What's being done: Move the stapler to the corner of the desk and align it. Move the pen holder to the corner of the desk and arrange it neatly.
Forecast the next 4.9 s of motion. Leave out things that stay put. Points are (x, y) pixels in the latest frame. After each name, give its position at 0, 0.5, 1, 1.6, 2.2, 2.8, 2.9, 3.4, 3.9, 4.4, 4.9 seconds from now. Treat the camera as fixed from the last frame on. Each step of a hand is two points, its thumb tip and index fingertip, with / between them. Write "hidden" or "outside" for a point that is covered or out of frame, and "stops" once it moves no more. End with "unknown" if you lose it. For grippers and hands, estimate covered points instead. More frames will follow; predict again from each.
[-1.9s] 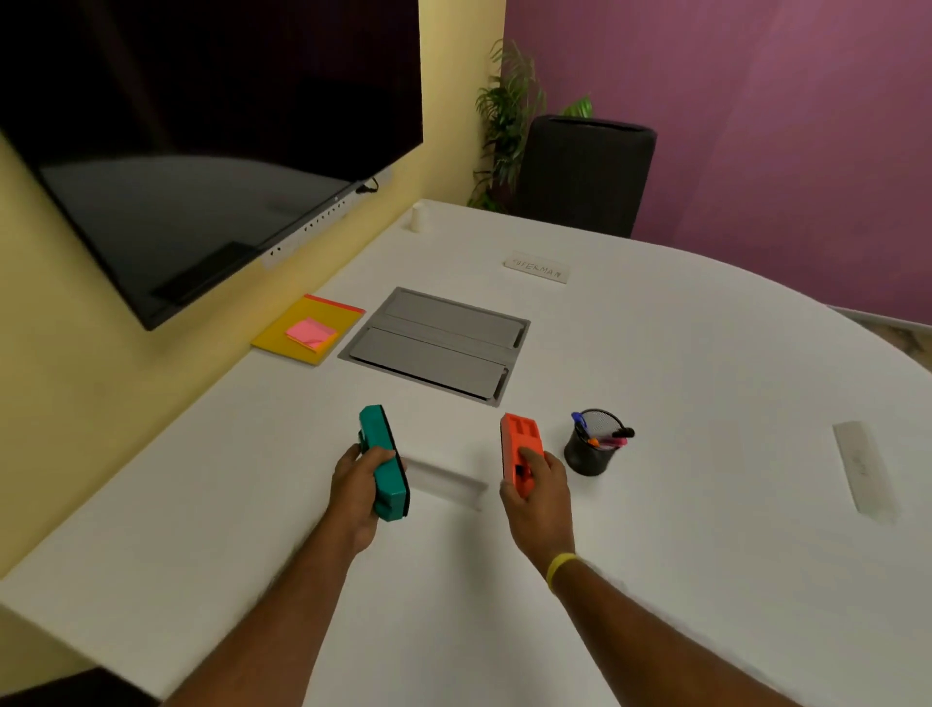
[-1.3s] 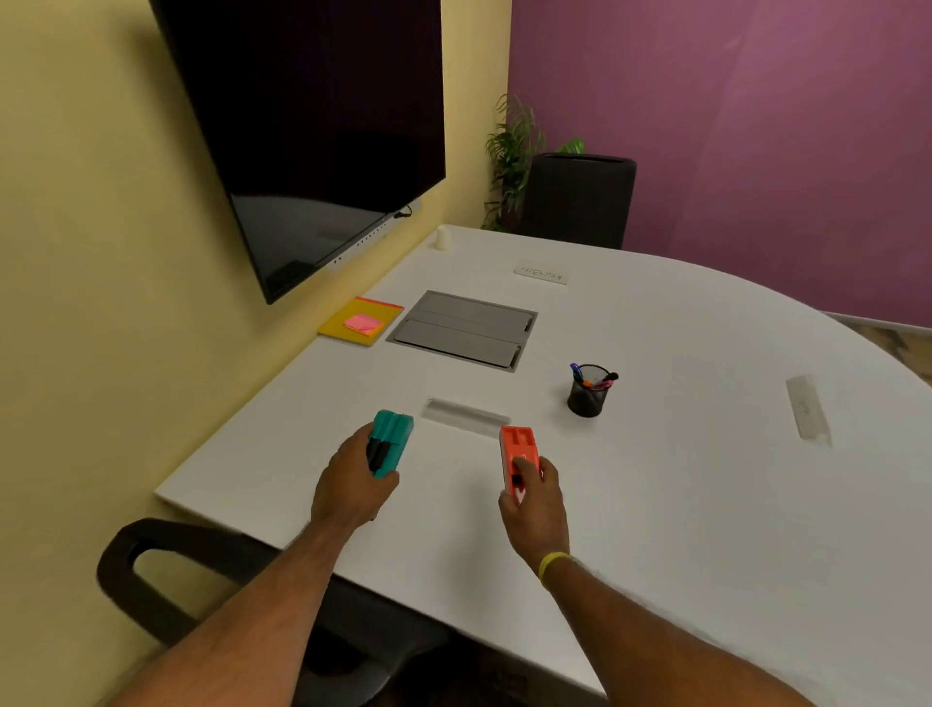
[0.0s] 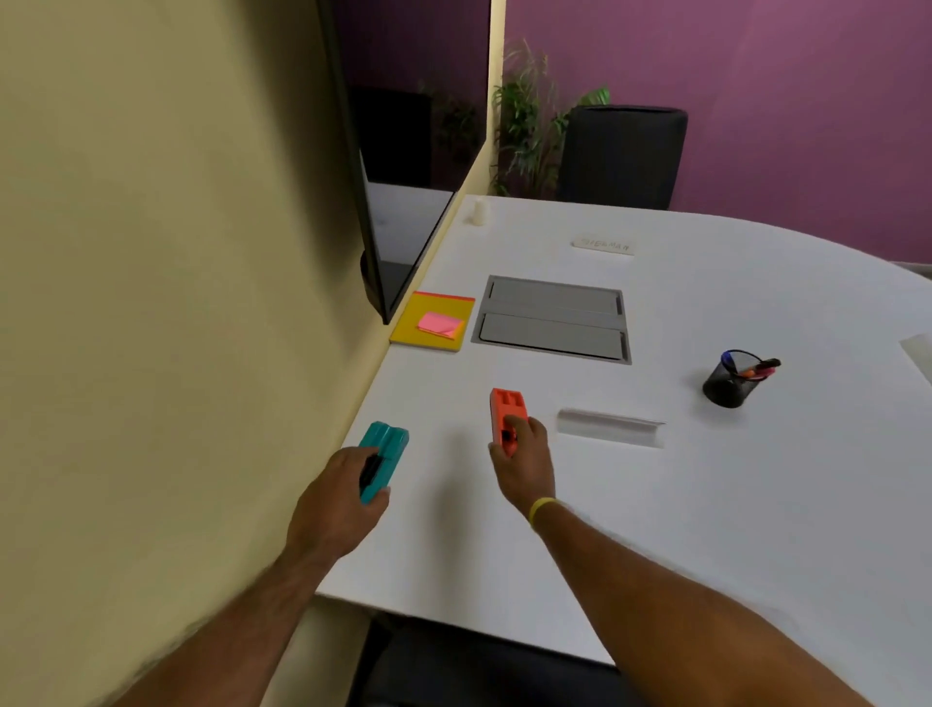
teal stapler: (380, 459) (406, 411) (422, 399) (450, 409) (457, 417) stops
orange stapler: (508, 418) (482, 387) (471, 355) stops
left hand: (388, 485)/(370, 448) (416, 431)/(399, 407) (434, 416)/(416, 393) (454, 440)/(442, 396) (428, 444)/(417, 411) (444, 457)/(424, 408) (449, 460)/(429, 405) (527, 526)/(506, 421) (638, 605)/(605, 472) (745, 505)/(685, 432) (727, 416)/(667, 376)
right hand: (492, 444)/(503, 420) (462, 401)/(475, 384) (452, 367)/(465, 351) (435, 406)/(464, 403) (444, 409)/(477, 400) (499, 460)/(532, 421) (520, 472)/(551, 424) (625, 552)/(686, 476) (734, 632)/(810, 551) (765, 494)/(812, 451) (737, 397)/(779, 390)

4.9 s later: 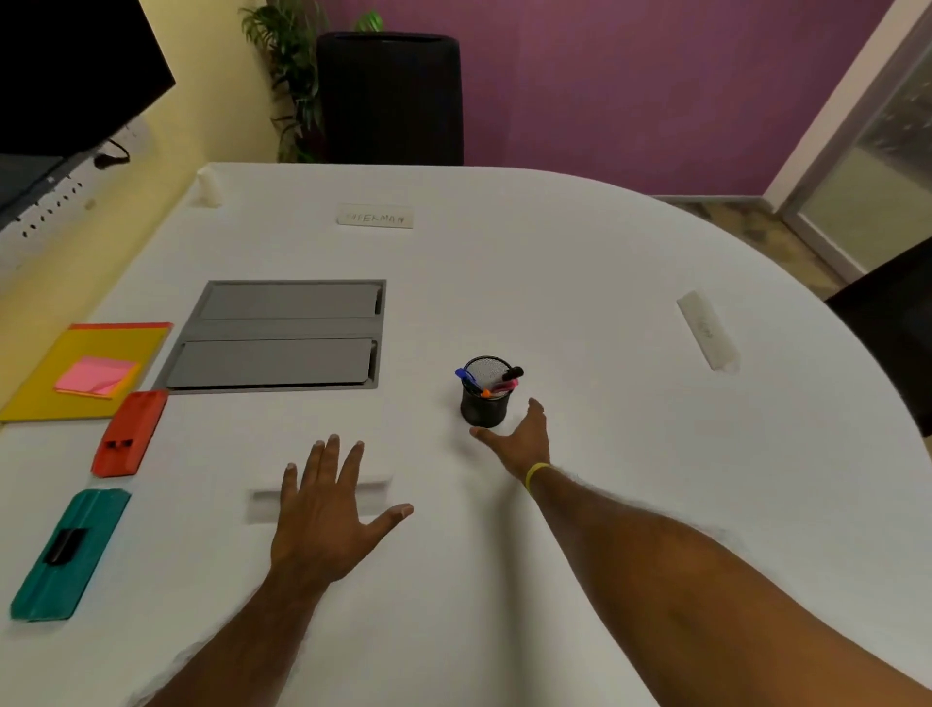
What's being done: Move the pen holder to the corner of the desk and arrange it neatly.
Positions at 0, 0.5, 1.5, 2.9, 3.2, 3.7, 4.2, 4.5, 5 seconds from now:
black mesh pen holder with pens: (485, 394) (482, 388) (249, 647) outside (1, 447) stops
left hand: (404, 501)/(353, 434) (414, 482)/(366, 419) outside outside outside outside outside outside outside
right hand: (470, 430)/(530, 402) (461, 404)/(493, 380) outside/(240, 648) outside/(3, 442) outside/(12, 426) outside/(49, 419) (30, 596)/(132, 488) outside/(258, 567) outside

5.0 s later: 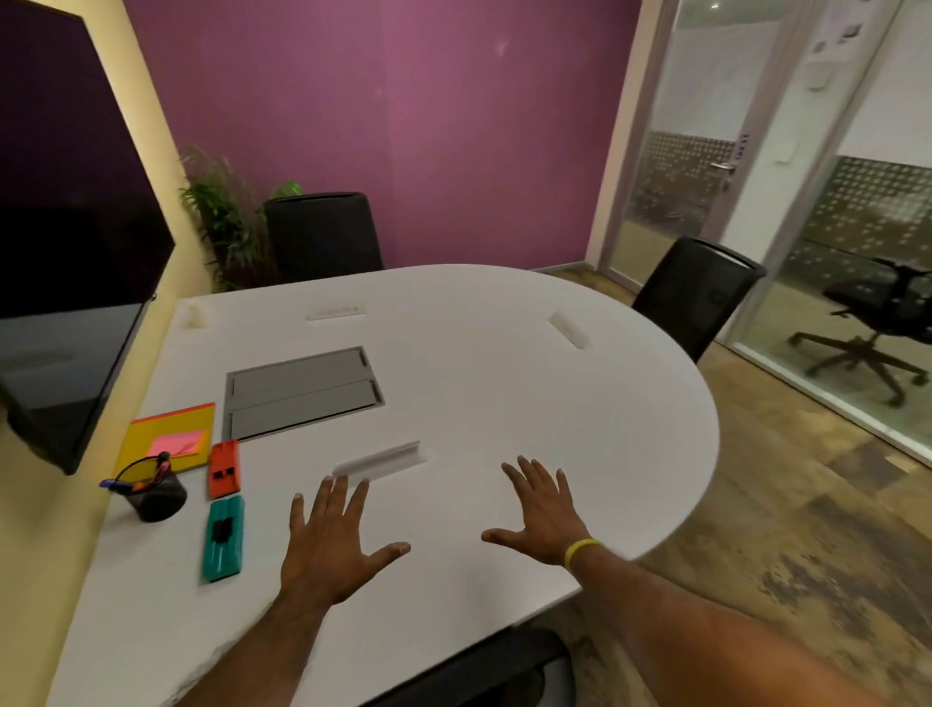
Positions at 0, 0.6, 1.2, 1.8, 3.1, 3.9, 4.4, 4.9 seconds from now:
left hand: (405, 536)/(361, 472) (578, 525)/(536, 454) (824, 420)/(776, 366) (870, 287)/(841, 255) (799, 207)/(776, 191) (689, 186)/(662, 179) (612, 187)/(588, 185) (550, 179)/(528, 180)
right hand: (482, 530)/(507, 459) (643, 536)/(672, 473) (859, 440)/(894, 397) outside (834, 212)/(846, 193) (702, 182)/(697, 169) (618, 181)/(608, 169) (555, 173)/(540, 167)

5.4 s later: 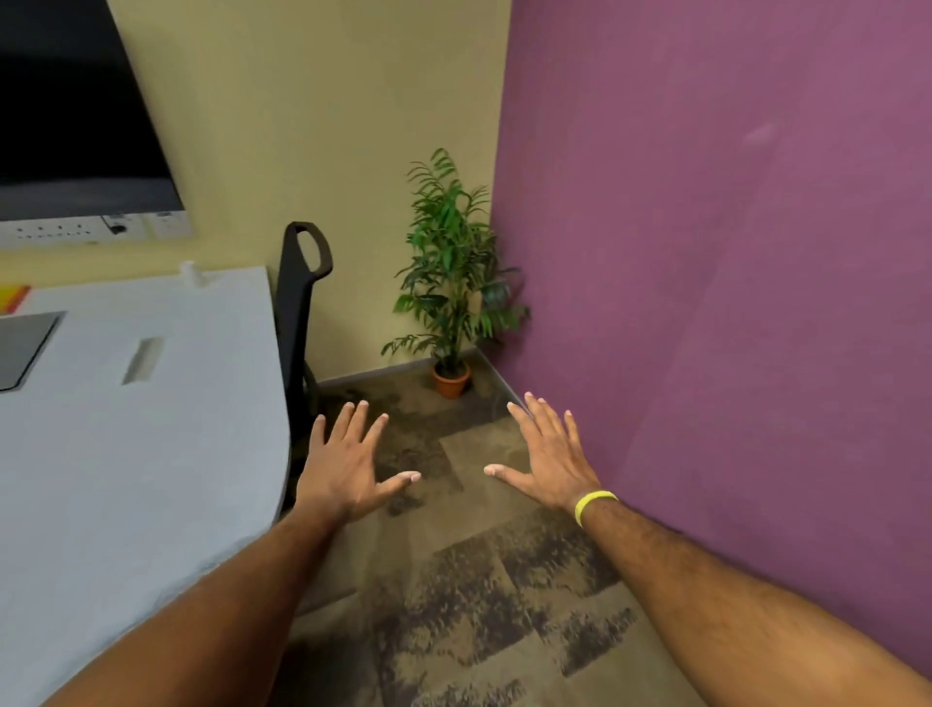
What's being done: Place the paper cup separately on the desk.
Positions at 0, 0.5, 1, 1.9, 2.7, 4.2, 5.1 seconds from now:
white paper cup: (191, 274) (191, 274) (191, 274) (191, 274) (189, 271) (190, 265) (178, 362)
left hand: (417, 468)/(383, 409) (346, 331)/(312, 307) (309, 250)/(268, 245) (238, 235)/(193, 241) (218, 280)/(178, 291) (220, 247)/(181, 243) (206, 339)/(161, 351)
right hand: (488, 465)/(512, 401) (418, 327)/(432, 290) (375, 250)/(377, 228) (269, 215)/(258, 196) (195, 266)/(178, 251) (190, 237)/(182, 245) (171, 309)/(168, 319)

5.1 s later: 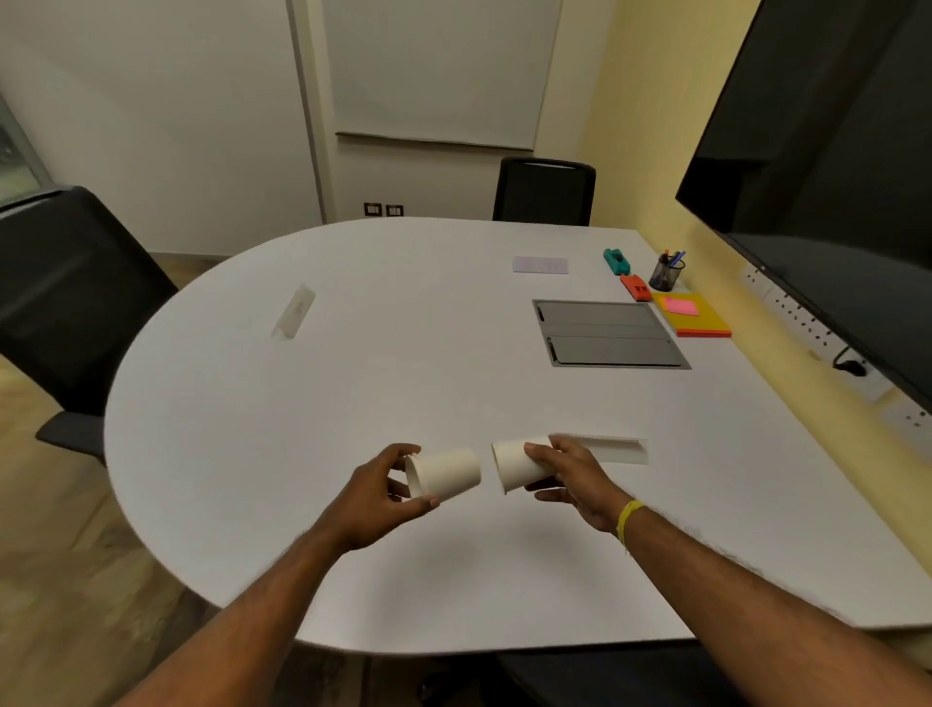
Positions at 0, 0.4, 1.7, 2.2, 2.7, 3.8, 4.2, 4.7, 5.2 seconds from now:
white paper cup: (521, 462) (496, 476) (516, 428) (520, 438) stops
white paper cup: hidden hidden hidden hidden hidden (182, 396) (225, 360) (263, 335) (267, 341)
white paper cup: (443, 474) (373, 457) (400, 424) (391, 431) (367, 425) (66, 394) (98, 362) (155, 326) (160, 321)
left hand: (429, 501)/(414, 448) (362, 479)/(359, 437) (387, 438)/(391, 412) (379, 447)/(381, 420) (355, 439)/(353, 411) (42, 410)/(53, 376) (81, 373)/(96, 346) (142, 334)/(157, 316) (147, 328)/(162, 309)
right hand: (526, 448)/(528, 449) (489, 466)/(514, 457) (499, 435)/(523, 434) (495, 446)/(527, 439) (431, 489)/(470, 468) (146, 409)/(182, 376) (194, 360)/(236, 346) (238, 336)/(269, 329) (225, 378)/(270, 366)

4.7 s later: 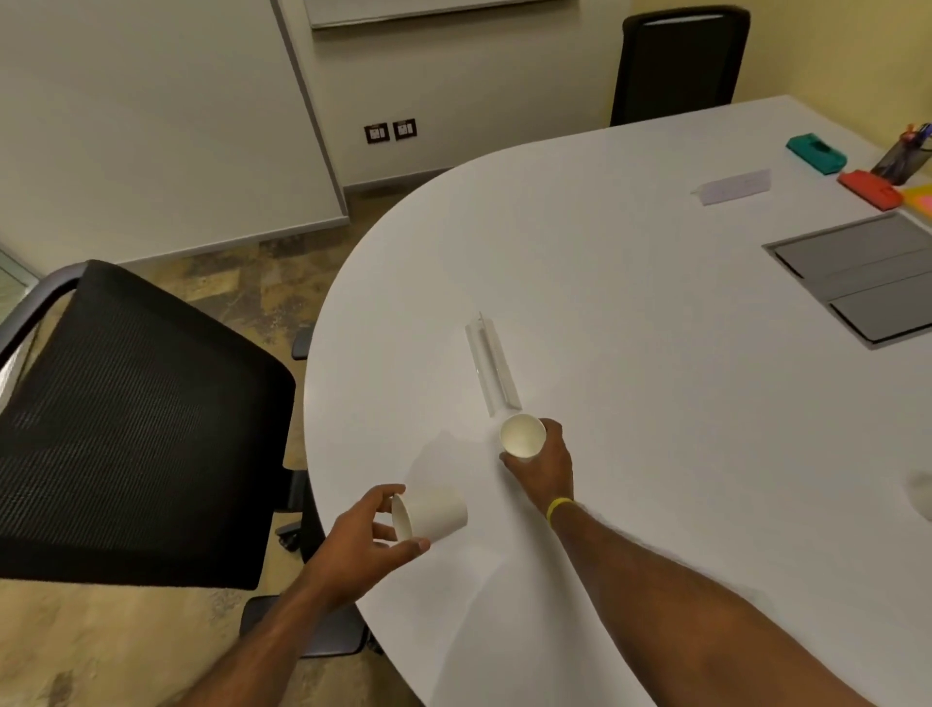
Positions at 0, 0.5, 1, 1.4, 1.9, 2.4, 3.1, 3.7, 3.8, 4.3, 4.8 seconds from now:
white paper cup: (430, 515) (426, 499) (312, 531) (134, 555) (119, 475) (119, 307) (156, 214) (287, 194) (311, 188) (389, 163) (452, 133)
left hand: (427, 542)/(403, 485) (422, 524)/(397, 467) (322, 566)/(316, 485) (44, 591)/(56, 492) outside outside (41, 168)/(102, 134) (210, 122)/(257, 103) (239, 108)/(282, 91) (352, 93)/(390, 77) (445, 75)/(484, 61)
right hand: (501, 457)/(532, 429) (517, 530)/(557, 484) (295, 562)/(329, 484) (85, 584)/(150, 520) (69, 486)/(140, 445) (88, 314)/(139, 296) (133, 211)/(177, 206) (273, 193)/(300, 191) (295, 189)/(322, 186) (376, 162)/(401, 162) (440, 131)/(460, 136)

